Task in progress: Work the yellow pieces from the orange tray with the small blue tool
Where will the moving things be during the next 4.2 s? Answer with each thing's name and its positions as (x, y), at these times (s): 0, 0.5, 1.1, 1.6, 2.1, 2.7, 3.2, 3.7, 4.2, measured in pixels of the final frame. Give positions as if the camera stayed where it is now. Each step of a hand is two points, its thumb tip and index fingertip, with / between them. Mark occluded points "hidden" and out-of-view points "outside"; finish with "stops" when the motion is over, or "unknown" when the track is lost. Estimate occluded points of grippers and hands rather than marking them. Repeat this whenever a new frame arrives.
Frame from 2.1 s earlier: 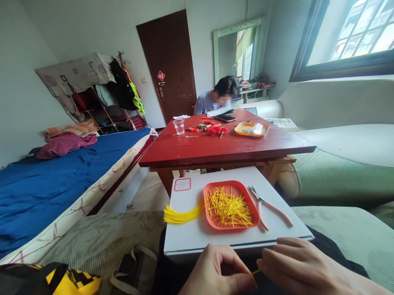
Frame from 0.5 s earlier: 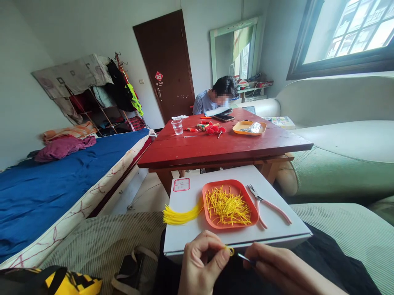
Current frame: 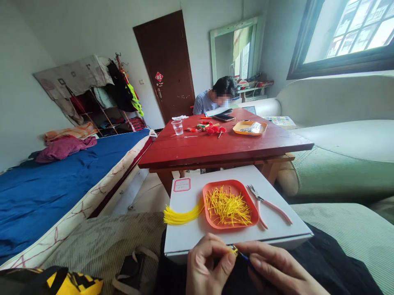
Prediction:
small blue tool with metal tip: hidden hidden (241, 250) (241, 251) (241, 251) (244, 251) (249, 255) (254, 259) (249, 252)
thin yellow strand: (234, 252) (228, 243) (228, 245) (228, 245) (227, 243) (228, 249) (232, 250) (235, 256) (236, 253)
left hand: (234, 254)/(233, 260) (230, 243)/(233, 256) (229, 246)/(228, 257) (231, 250)/(228, 259) (231, 248)/(229, 258) (219, 250)/(231, 255) (221, 250)/(230, 261) (226, 261)/(229, 273) (243, 271)/(236, 257)

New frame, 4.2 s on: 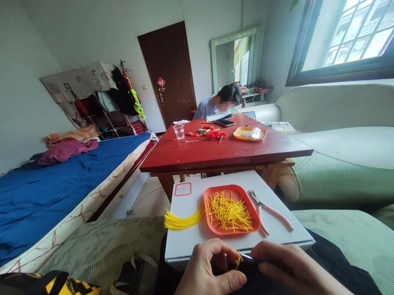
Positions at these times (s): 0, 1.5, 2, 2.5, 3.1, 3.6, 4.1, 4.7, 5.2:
small blue tool with metal tip: (252, 258) hidden hidden (286, 206) (283, 205) (289, 229) (272, 248) (268, 246) (266, 249)
pink-handled pliers: (267, 211) hidden hidden (281, 201) (265, 209) stops
thin yellow strand: (238, 259) (244, 260) (251, 272) hidden hidden hidden hidden hidden hidden
thin yellow strand: hidden hidden hidden hidden (193, 216) (197, 224) (227, 262) (243, 258) (242, 258)
left hand: (245, 277)/(239, 263) (247, 261)/(240, 269) (251, 278)/outside (225, 228)/(228, 229) (198, 217)/(202, 218) (196, 220)/(197, 225) (224, 254)/(222, 259) (247, 263)/(242, 275) (250, 266)/(241, 280)

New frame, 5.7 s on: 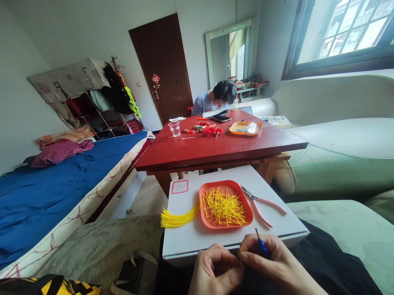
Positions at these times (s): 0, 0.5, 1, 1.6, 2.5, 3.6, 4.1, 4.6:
small blue tool with metal tip: (262, 245) hidden hidden hidden (261, 249) (247, 257) (244, 256) (242, 253)
thin yellow strand: (238, 254) (244, 267) (252, 283) (250, 273) (245, 255) (233, 252) (233, 251) (228, 245)
left hand: (247, 267)/(246, 274) (248, 283)/(244, 292) (248, 292)/outside (247, 284)/(253, 284) (250, 266)/(248, 263) (232, 250)/(232, 259) (234, 253)/(236, 260) (230, 244)/(232, 258)
right hand: (238, 254)/(245, 264) (264, 276)/(247, 276) (290, 294)/(258, 283) (289, 283)/(263, 280) (245, 274)/(255, 272) (255, 262)/(245, 272) (247, 257)/(233, 251) unknown

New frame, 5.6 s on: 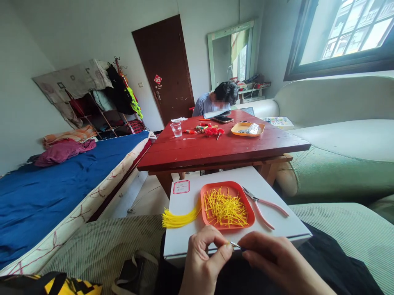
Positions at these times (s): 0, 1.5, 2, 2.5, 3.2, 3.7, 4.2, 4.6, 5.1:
small blue tool with metal tip: (241, 248) (244, 254) (250, 254) (299, 198) hidden hidden hidden hidden (270, 213)
pink-handled pliers: (262, 206) (262, 206) (262, 206) (262, 206) (276, 255) (274, 223) (273, 197) (261, 202) (261, 206)
thin yellow strand: (230, 243) (236, 249) (235, 244) (223, 241) (234, 251) (243, 269) hidden hidden hidden
left hand: (230, 245)/(231, 256) (239, 252)/(235, 252) (245, 257)/(238, 251) (223, 250)/(218, 267) (235, 255)/(229, 275) (239, 279)/outside (223, 227)/(226, 228) (203, 218)/(206, 220) (191, 216)/(196, 221)
right hand: (238, 252)/(239, 258) (246, 261)/(243, 262) (253, 260)/(248, 261) (278, 205)/(275, 198) (277, 262)/(265, 249) unknown

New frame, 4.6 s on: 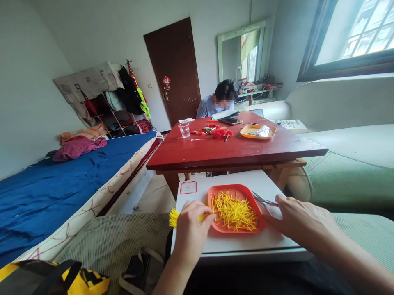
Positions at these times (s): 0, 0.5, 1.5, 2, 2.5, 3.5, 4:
small blue tool with metal tip: hidden (281, 218) (285, 242) (277, 246) (276, 247) (275, 260) (275, 266)
thin yellow strand: hidden (201, 214) (237, 260) (248, 255) (252, 262) (262, 282) (248, 261)
left hand: (211, 218)/(214, 220) (198, 215)/(203, 220) (229, 252)/(228, 255) unknown
right hand: (268, 207)/(277, 211) (269, 220)/(263, 214) (259, 234)/(257, 243) (248, 244)/(251, 254) (249, 252)/(254, 264) outside/(281, 293) (261, 270)/(269, 282)

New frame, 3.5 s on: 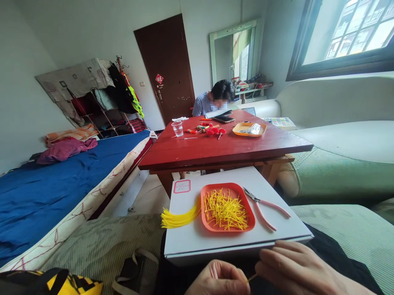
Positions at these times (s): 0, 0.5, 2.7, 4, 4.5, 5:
small blue tool with metal tip: (265, 255) (266, 261) hidden (240, 257) (244, 250) (242, 256)
thin yellow strand: (252, 277) (240, 258) (232, 253) (230, 253) (232, 243) (233, 251)
left hand: (248, 287)/outside (239, 258)/(239, 264) (234, 249)/(233, 262) (231, 260)/(227, 257) (223, 250)/(230, 258) (238, 253)/(234, 263)
right hand: (294, 290)/(270, 286) (252, 265)/(260, 277) (251, 261)/(230, 260) (242, 268)/(236, 268) (246, 261)/(238, 253) (246, 267)/(239, 258)

